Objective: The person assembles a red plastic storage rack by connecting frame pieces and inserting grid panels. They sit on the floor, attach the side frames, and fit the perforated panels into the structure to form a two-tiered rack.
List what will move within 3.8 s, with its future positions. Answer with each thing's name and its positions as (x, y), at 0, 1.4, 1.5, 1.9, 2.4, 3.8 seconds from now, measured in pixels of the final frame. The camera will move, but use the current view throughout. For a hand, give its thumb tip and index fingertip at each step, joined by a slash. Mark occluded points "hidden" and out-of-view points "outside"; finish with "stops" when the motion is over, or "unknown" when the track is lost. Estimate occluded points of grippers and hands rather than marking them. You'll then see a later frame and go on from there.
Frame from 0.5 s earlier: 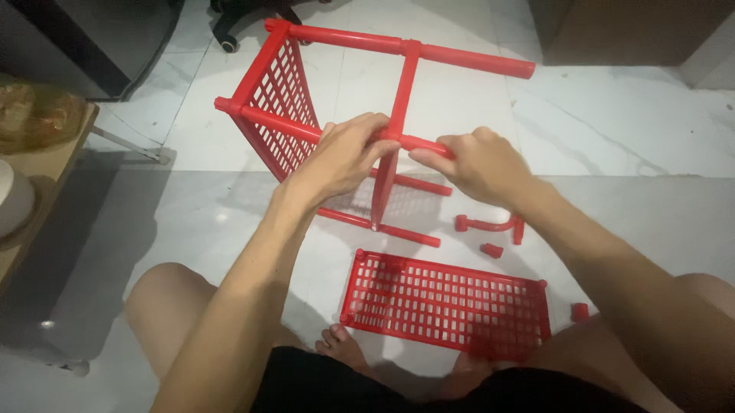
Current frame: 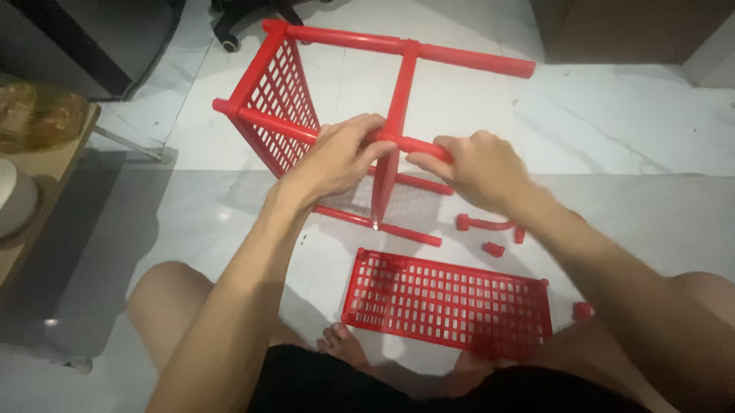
red plastic rack frame with grid shelves: (345, 132) (332, 137) (331, 137) (340, 140) (338, 154) (352, 176)
straight red plastic tube: (448, 154) (472, 275) stops
left hand: (391, 145)/(383, 127) (385, 129)/(374, 117) (382, 134)/(371, 121) (372, 159)/(364, 147) (368, 179)/(366, 156) (389, 186)/(387, 188)
right hand: (413, 160)/(438, 169) (478, 252)/(479, 244) (477, 247)/(476, 241) (510, 165)/(488, 165) (466, 135)/(438, 144) (426, 184)/(456, 203)

